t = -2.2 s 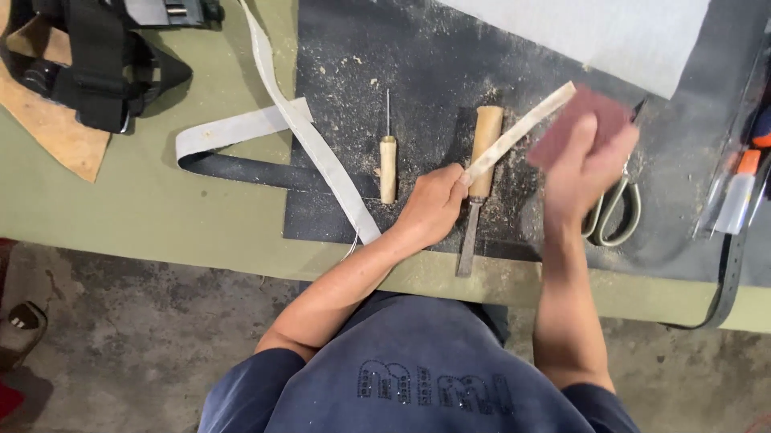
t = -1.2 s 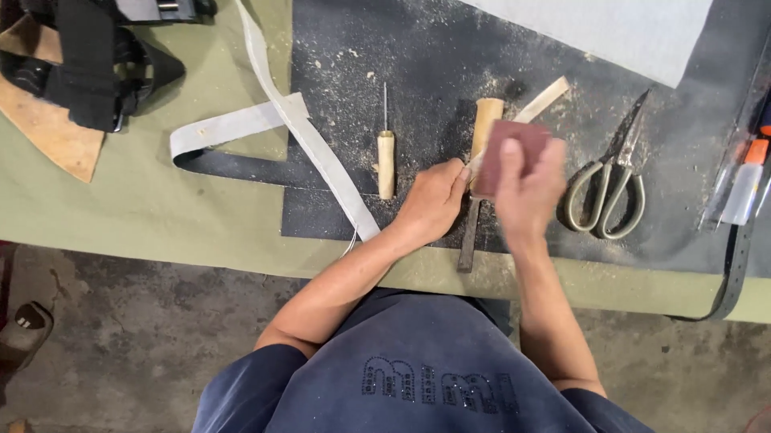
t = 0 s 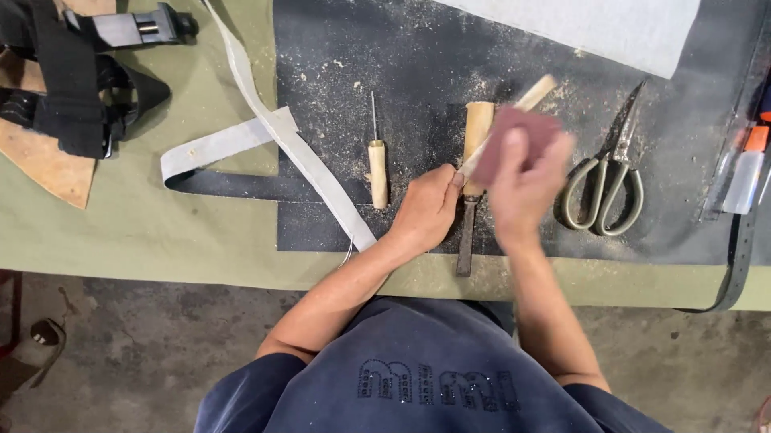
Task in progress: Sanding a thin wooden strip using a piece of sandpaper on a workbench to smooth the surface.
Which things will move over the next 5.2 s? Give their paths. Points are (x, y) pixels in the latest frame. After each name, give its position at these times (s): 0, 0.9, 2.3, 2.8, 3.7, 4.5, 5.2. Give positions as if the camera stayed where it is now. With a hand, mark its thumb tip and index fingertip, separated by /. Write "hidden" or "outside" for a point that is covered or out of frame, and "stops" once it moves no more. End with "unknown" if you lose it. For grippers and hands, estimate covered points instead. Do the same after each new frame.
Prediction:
maroon sandpaper: (517, 149) (500, 176) (511, 134) (556, 158) (564, 142) (545, 120) (515, 169)
thin pale wooden strip: (502, 127) (500, 138) (496, 157) (504, 147) (500, 145) (494, 154) (490, 152)
left hand: (456, 174)/(454, 196) (455, 183)/(453, 199) (459, 186)/(455, 199) (459, 186)/(454, 201) (459, 186)/(451, 202) (459, 192)/(457, 201) (449, 193)/(453, 209)
right hand: (524, 131)/(532, 130) (490, 152)/(515, 167) (500, 110)/(528, 121) (561, 126)/(576, 128) (566, 114)/(574, 117) (534, 91)/(558, 98) (507, 144)/(523, 155)

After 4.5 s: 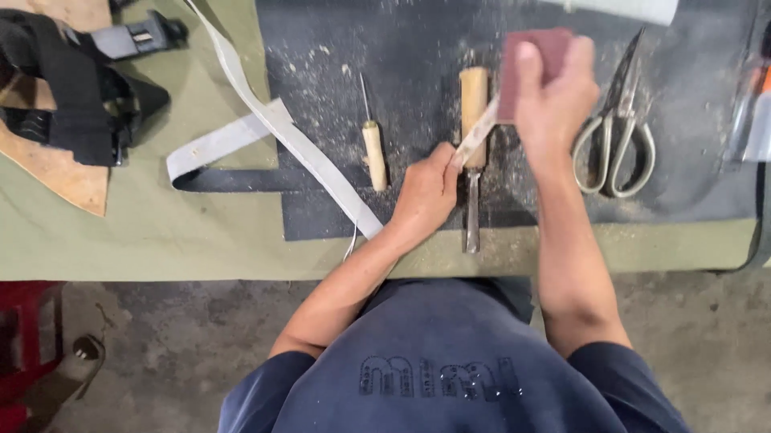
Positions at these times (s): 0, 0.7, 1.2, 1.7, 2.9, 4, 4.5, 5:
maroon sandpaper: (534, 76) (509, 131) (554, 76) (533, 72) (515, 77) (503, 146) (502, 127) (496, 103)
thin pale wooden strip: (487, 119) (482, 117) (487, 112) (483, 113) (482, 125) (487, 124) (473, 127) (472, 124)
right hand: (518, 46)/(545, 51) (498, 106)/(516, 116) (557, 46)/(567, 47) (535, 46)/(542, 48) (497, 51)/(524, 57) (497, 124)/(519, 135) (488, 102)/(509, 111) (489, 76)/(508, 86)

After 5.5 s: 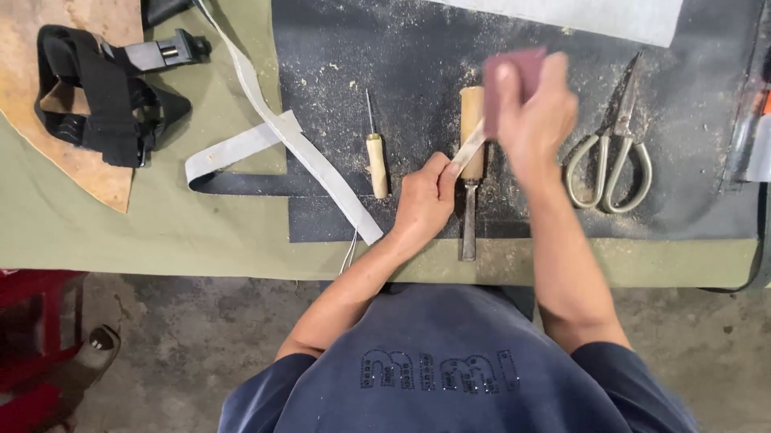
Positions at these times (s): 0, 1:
maroon sandpaper: (514, 94) (510, 134)
right hand: (514, 64)/(531, 72) (500, 108)/(520, 117)

